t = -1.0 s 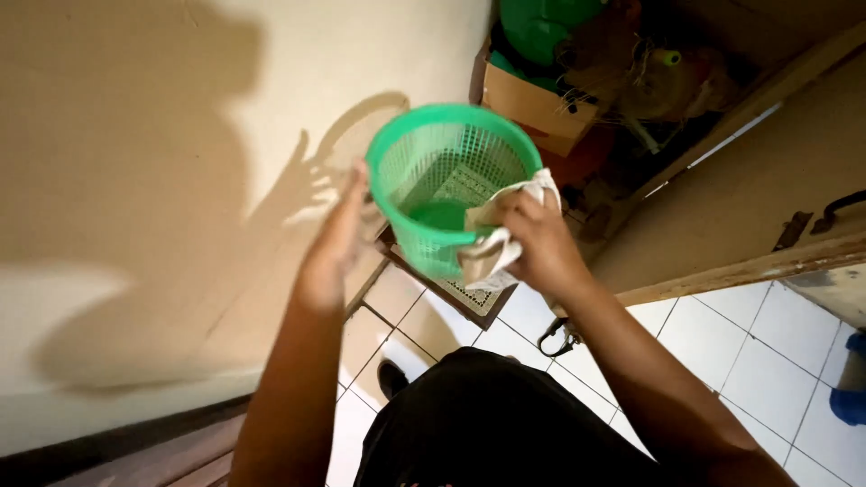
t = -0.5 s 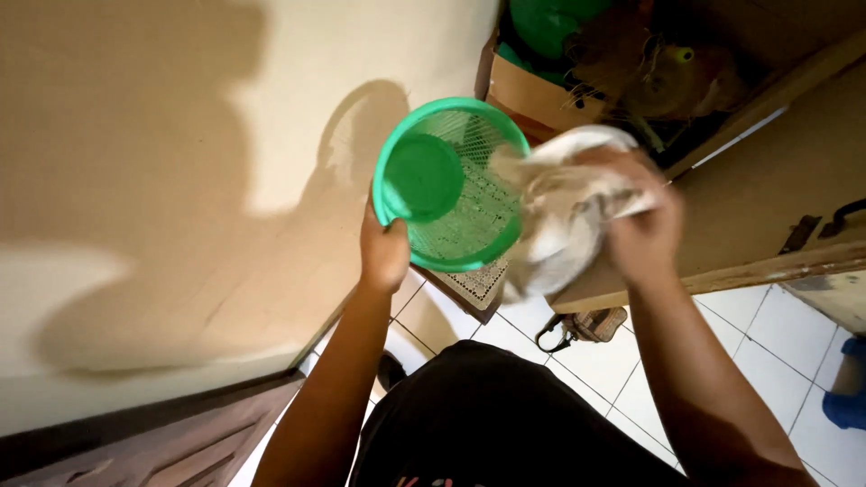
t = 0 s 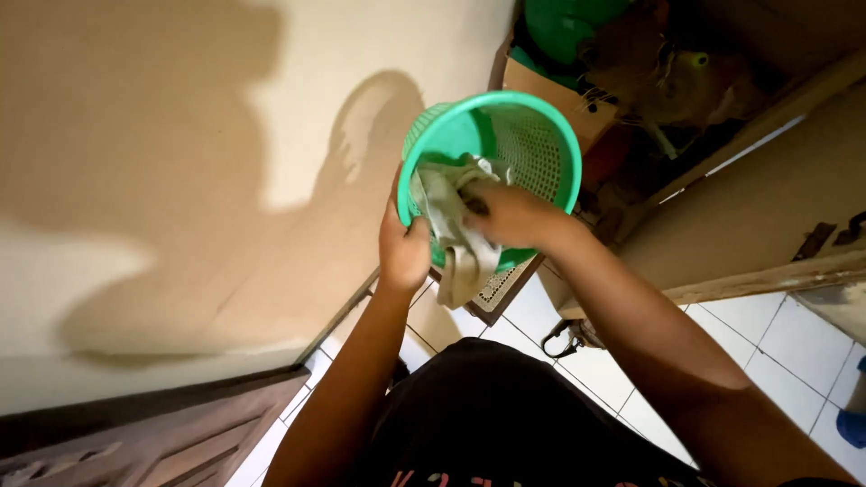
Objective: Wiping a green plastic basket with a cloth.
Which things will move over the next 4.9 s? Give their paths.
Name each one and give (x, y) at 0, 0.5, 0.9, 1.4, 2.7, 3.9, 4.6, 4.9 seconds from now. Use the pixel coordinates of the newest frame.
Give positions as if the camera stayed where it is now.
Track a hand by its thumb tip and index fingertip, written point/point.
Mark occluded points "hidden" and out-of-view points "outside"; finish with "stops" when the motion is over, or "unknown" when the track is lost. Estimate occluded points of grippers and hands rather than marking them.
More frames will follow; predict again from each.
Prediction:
green plastic mesh basket: (490, 179) (493, 173) (517, 192) (476, 168) (494, 209) (487, 207) (526, 231) (469, 239)
off-white cloth: (457, 223) (452, 179) (459, 193) (483, 196) (460, 191) (480, 151) (461, 252) (455, 286)
left hand: (418, 224)/(406, 163) (430, 228)/(427, 195) (444, 240)/(429, 175) (419, 225)/(410, 174) (433, 227)/(435, 176) (430, 221)/(432, 174) (461, 237)/(466, 184) (413, 252)/(412, 213)
right hand: (468, 222)/(462, 190) (451, 206)/(454, 146) (457, 203)/(471, 156) (502, 193)/(497, 201) (475, 183)/(461, 187) (501, 181)/(478, 172) (472, 183)/(462, 188) (452, 267)/(451, 279)

